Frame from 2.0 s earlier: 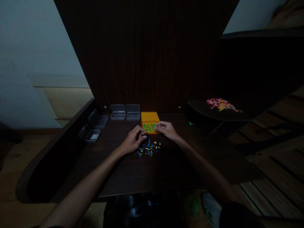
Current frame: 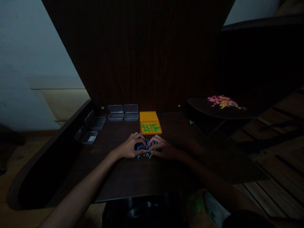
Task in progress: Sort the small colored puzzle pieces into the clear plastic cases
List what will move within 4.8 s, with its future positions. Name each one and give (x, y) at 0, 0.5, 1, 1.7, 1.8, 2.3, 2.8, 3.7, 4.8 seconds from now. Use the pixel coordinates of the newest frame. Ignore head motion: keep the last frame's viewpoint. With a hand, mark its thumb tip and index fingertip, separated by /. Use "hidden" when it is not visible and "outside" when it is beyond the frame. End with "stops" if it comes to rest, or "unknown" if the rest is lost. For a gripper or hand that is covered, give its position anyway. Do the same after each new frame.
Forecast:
orange case with green pieces: (150, 123) (150, 123) (150, 123) (150, 123) (150, 123) (150, 123) (150, 123) (150, 121) (149, 115)
left hand: (145, 152)/(146, 147) (145, 153)/(148, 148) (143, 141)/(146, 140) (140, 141)/(143, 139) (139, 140)/(143, 138) (138, 136)/(141, 134) (140, 133)/(142, 131) (142, 134)/(143, 130) (142, 125)/(143, 123)
right hand: (151, 152)/(148, 153) (155, 149)/(151, 151) (157, 143)/(151, 145) (155, 146)/(146, 148) (153, 148)/(145, 145) (153, 143)/(147, 142) (162, 123)/(160, 122) (157, 117)/(158, 119) (156, 112)/(157, 113)

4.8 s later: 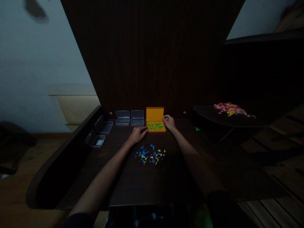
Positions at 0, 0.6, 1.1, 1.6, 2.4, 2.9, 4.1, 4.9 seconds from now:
clear hinged plastic case: (137, 118) (138, 117) (137, 119) (145, 122) (155, 133) (146, 128) (154, 134) (149, 131)
left hand: (148, 130)/(149, 128) (139, 127)/(142, 120) (137, 128)/(141, 126) (145, 132)/(148, 132) (155, 146)/(146, 123) (149, 139)/(144, 127) (154, 146)/(152, 133) (150, 142)/(147, 131)
right hand: (162, 117)/(163, 119) (167, 120)/(167, 121) (167, 128)/(165, 129) (161, 130)/(159, 126) (162, 129)/(157, 137) (158, 140)/(158, 142) (159, 137)/(158, 134) (162, 136)/(160, 136)

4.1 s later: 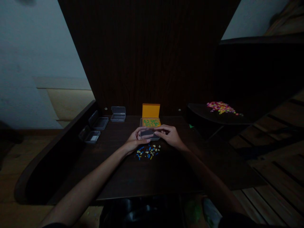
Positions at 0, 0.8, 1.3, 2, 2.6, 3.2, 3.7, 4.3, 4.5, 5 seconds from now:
clear hinged plastic case: (150, 129) (145, 127) (142, 126) (142, 126) (142, 127) (142, 126) (146, 129) (139, 125) stops
left hand: (150, 142)/(148, 129) (146, 138)/(143, 127) (143, 136)/(139, 124) (143, 136)/(138, 125) (143, 136)/(139, 125) (144, 136)/(139, 125) (147, 139)/(143, 127) (141, 134)/(136, 124) stops
right hand: (155, 133)/(154, 130) (157, 132)/(156, 132) (150, 145)/(148, 140) (151, 143)/(148, 142) (154, 140)/(150, 141) (156, 127)/(152, 127) (150, 133)/(145, 131) (152, 141)/(151, 140) (151, 143)/(150, 142) (150, 131)/(148, 132)

